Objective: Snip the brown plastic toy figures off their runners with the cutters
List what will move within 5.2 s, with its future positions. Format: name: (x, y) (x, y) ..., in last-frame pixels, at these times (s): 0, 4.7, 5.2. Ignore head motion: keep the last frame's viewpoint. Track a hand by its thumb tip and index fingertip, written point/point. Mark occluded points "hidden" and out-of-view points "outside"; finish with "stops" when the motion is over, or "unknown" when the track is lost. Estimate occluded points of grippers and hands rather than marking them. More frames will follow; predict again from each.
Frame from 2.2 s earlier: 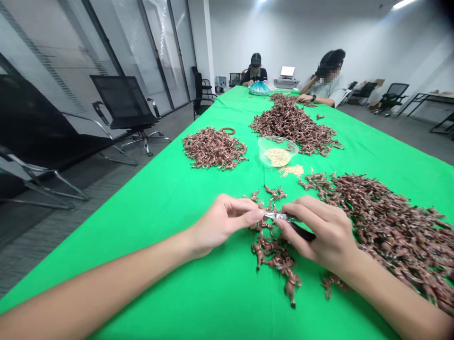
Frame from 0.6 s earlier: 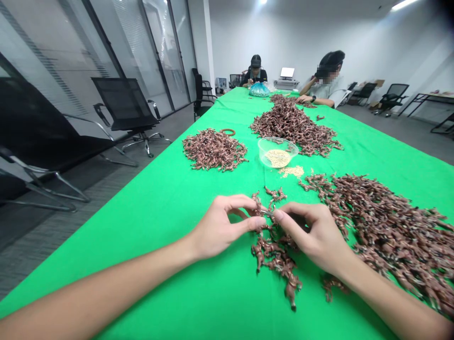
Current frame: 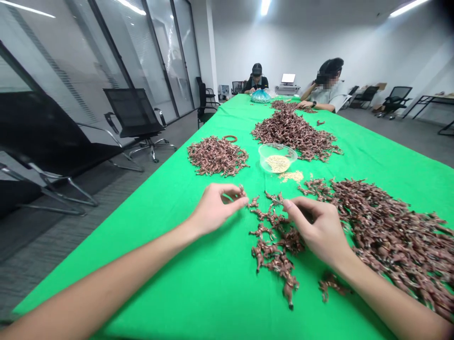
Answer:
brown plastic toy figure: (242, 194) (255, 203) (255, 203)

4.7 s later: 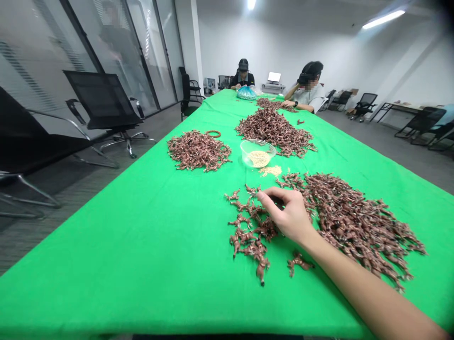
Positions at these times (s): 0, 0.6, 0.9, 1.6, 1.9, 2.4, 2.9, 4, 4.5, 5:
black-handled metal cutters: (275, 202) (275, 201) (276, 201) (276, 201) (273, 202) (259, 212) (259, 213) (265, 214) stops
brown plastic toy figure: (233, 196) (233, 196) (233, 196) (233, 196) (228, 194) (219, 202) (224, 205) (238, 205) stops
right hand: (260, 196)/(259, 205) (259, 196)/(258, 204) (260, 196)/(260, 206) (261, 195)/(259, 203) (258, 197)/(257, 203) (250, 212)/(250, 213) (250, 213)/(250, 214) (252, 212)/(250, 213) (250, 213)/(250, 218) (249, 211)/(250, 219)

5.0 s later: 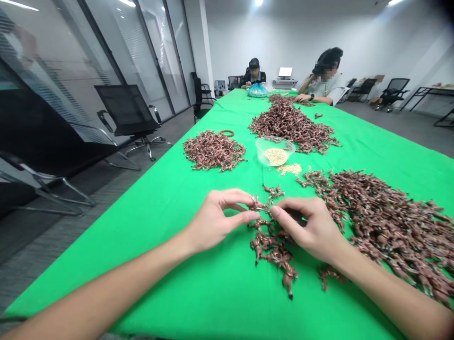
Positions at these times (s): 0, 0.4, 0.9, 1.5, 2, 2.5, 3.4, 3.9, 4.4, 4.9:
black-handled metal cutters: (290, 214) (291, 212) (291, 215) (290, 216) (291, 215) (291, 214) (285, 217) (285, 217) (285, 219) (282, 224)
brown plastic toy figure: (259, 206) (255, 203) (257, 204) (259, 206) (260, 207) (255, 204) (258, 208) (257, 209) (257, 210) (250, 217)
left hand: (261, 219)/(262, 209) (259, 212)/(257, 206) (260, 215)/(263, 206) (262, 218)/(265, 208) (263, 218)/(266, 211) (262, 214)/(259, 205) (265, 225)/(260, 210) (264, 223)/(258, 208) (264, 226)/(263, 213) (262, 234)/(262, 225)
right hand: (272, 212)/(273, 222) (274, 210)/(274, 217) (274, 211)/(272, 217) (272, 213)/(272, 223) (272, 212)/(272, 220) (276, 210)/(275, 216) (273, 215)/(272, 215) (274, 216)/(272, 215) (274, 217)/(272, 215) (272, 224)/(269, 217)

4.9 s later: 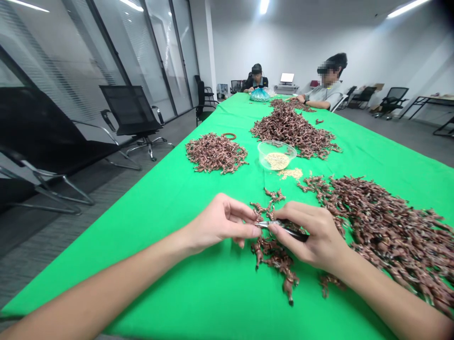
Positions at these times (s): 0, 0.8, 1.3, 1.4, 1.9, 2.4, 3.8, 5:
black-handled metal cutters: (284, 228) (289, 220) (291, 215) (293, 215) (291, 216) (310, 201) outside (315, 232)
brown plastic toy figure: (252, 220) (249, 208) (245, 194) (242, 189) hidden hidden hidden hidden
bunch of brown plastic toy figures: hidden hidden hidden hidden hidden hidden (428, 270) (289, 241)
left hand: (264, 237)/(263, 228) (262, 220)/(264, 214) (254, 206)/(255, 199) (249, 199)/(249, 192) (225, 120)/(214, 111) (265, 205)/(262, 202) (270, 226)/(269, 193) (259, 287)/(280, 210)
right hand: (274, 227)/(271, 221) (280, 218)/(277, 217) (281, 214)/(280, 213) (281, 214)/(279, 213) (281, 214)/(279, 213) (298, 191)/(295, 203) (435, 216)/(415, 214) (304, 227)/(299, 222)

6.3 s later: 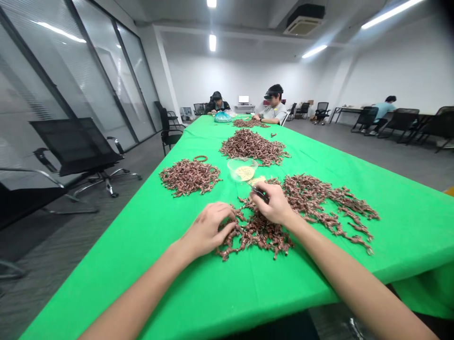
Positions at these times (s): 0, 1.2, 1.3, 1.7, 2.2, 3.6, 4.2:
black-handled metal cutters: (260, 194) (250, 205) (250, 206) (252, 209) (251, 206) (253, 209) (250, 214)
brown plastic toy figure: (234, 217) (230, 205) (231, 204) (233, 201) (236, 202) (232, 206) (228, 210)
left hand: (236, 225)/(238, 224) (236, 211)/(233, 206) (235, 210)/(233, 205) (237, 209)/(239, 202) (237, 210)/(241, 200) (231, 208)/(233, 202) (234, 219)/(237, 210)
right hand: (252, 195)/(256, 200) (235, 212)/(239, 211) (235, 213)/(238, 210) (234, 213)/(239, 209) (236, 208)/(238, 207) (240, 211)/(243, 214) (243, 217)/(243, 210)

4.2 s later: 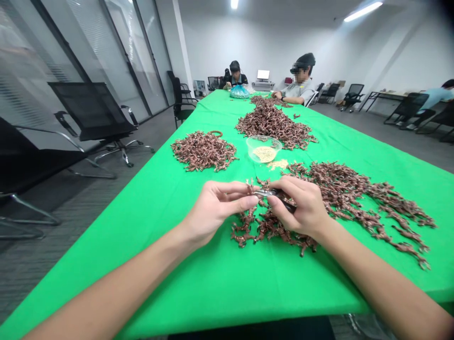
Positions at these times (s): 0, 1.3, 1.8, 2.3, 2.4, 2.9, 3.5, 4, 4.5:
left hand: (260, 202)/(263, 192) (256, 201)/(256, 190) (257, 202)/(261, 195) (257, 205)/(260, 194) (256, 204)/(260, 194) (257, 201)/(259, 192) (257, 200)/(259, 191) (255, 196)/(256, 185) (251, 192)/(248, 188)
right hand: (268, 201)/(267, 193) (266, 200)/(269, 196) (267, 201)/(275, 190) (267, 204)/(272, 199) (266, 203)/(270, 201) stops

